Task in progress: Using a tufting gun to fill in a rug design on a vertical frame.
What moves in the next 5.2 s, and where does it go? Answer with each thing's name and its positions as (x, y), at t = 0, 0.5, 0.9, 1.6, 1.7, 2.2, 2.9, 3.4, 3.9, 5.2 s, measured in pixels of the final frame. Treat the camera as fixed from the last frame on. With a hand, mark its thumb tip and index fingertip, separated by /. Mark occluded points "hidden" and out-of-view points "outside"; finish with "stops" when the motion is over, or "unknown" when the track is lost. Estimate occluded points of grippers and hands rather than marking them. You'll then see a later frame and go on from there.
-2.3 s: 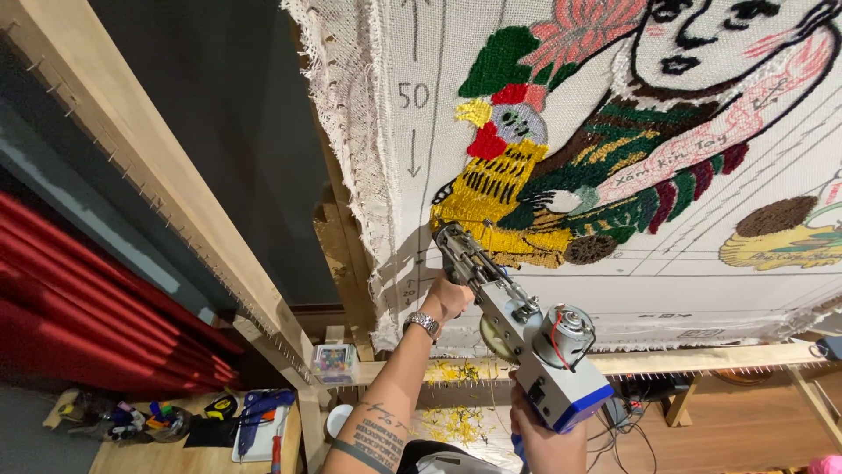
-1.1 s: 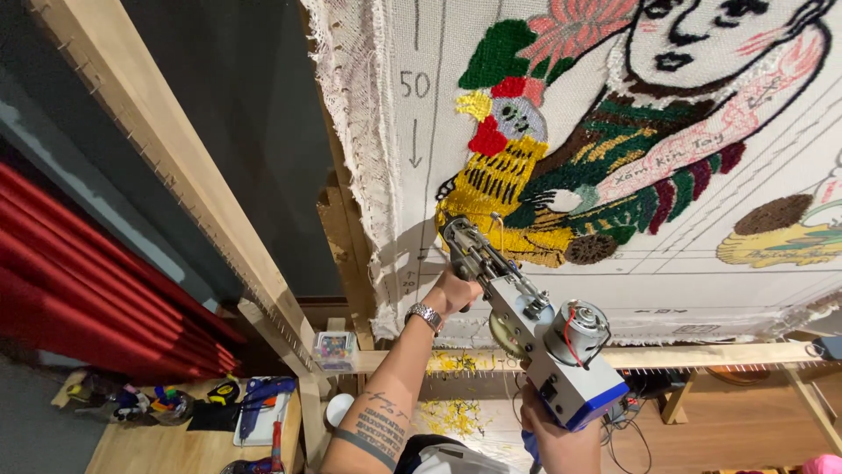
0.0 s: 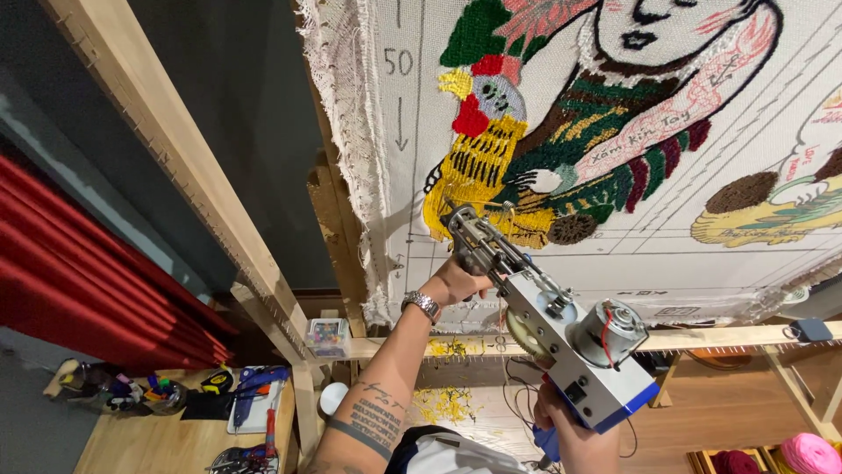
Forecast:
silver and blue tufting gun: (553, 323) (536, 316) (525, 305) (503, 286) (503, 286) (509, 280) (516, 270) (549, 276) (588, 304) (511, 290)
left hand: (493, 281)/(484, 296) (479, 288)/(467, 291) (472, 282)/(465, 289) (456, 260)/(453, 260) (456, 258)/(454, 254) (460, 255)/(457, 257) (452, 241)/(451, 249) (482, 247)/(466, 245) (517, 253)/(495, 251) (453, 251)/(456, 267)
right hand: (543, 387)/(542, 372) (528, 370)/(522, 354) (516, 357)/(514, 346) (493, 325)/(490, 319) (493, 323)/(491, 318) (498, 315)/(506, 318) (502, 305)/(504, 300) (537, 324)/(537, 303) (572, 363)/(575, 349) (509, 342)/(507, 341)

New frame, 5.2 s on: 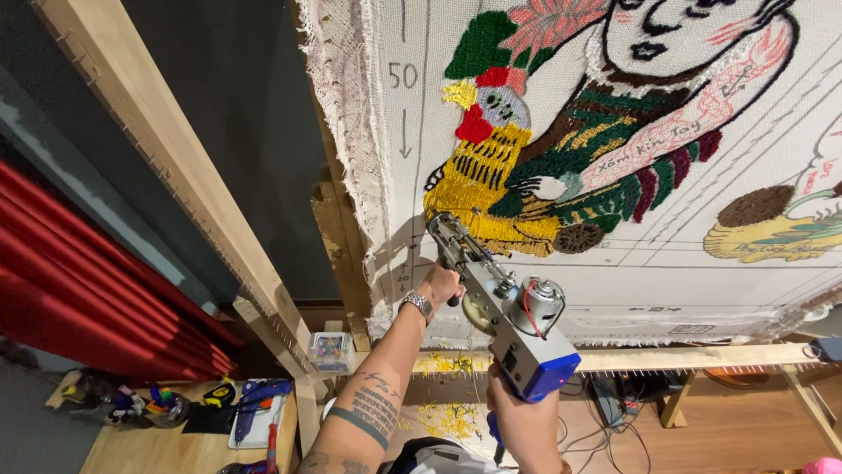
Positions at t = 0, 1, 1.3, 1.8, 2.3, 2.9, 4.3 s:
silver and blue tufting gun: (504, 311) (508, 299) (514, 302) (555, 316) (593, 332) (602, 335) (538, 320)
left hand: (449, 268)/(452, 285) (446, 266)/(443, 278) (442, 269)/(445, 280) (478, 272)/(489, 266) (453, 234)/(457, 236) (446, 230)/(443, 229) (479, 293)/(472, 290)
right hand: (494, 371)/(492, 369) (486, 338)/(482, 326) (488, 340)/(487, 328) (545, 375)/(545, 366) (579, 397)/(578, 385) (590, 403)/(589, 385) (529, 381)/(526, 361)

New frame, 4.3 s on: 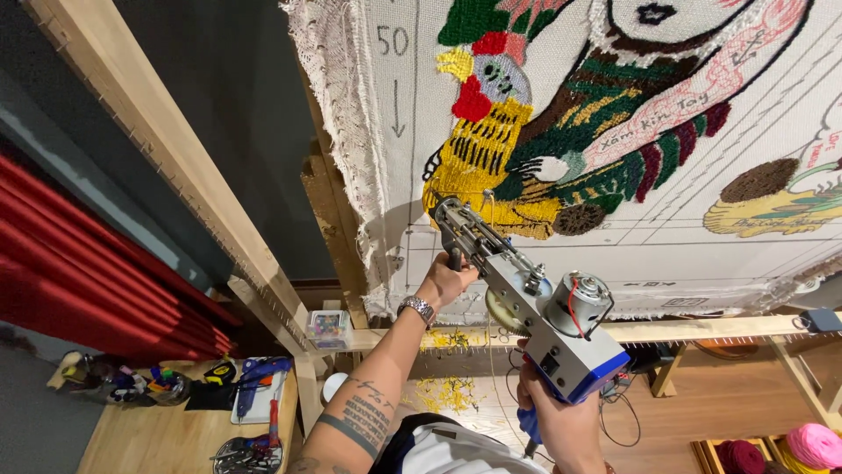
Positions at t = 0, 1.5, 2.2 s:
silver and blue tufting gun: (534, 303) (551, 310) (525, 295)
left hand: (474, 275)/(467, 272) (492, 276)/(465, 280) (475, 266)/(464, 259)
right hand: (524, 366)/(521, 345) (549, 371)/(548, 362) (515, 358)/(518, 358)

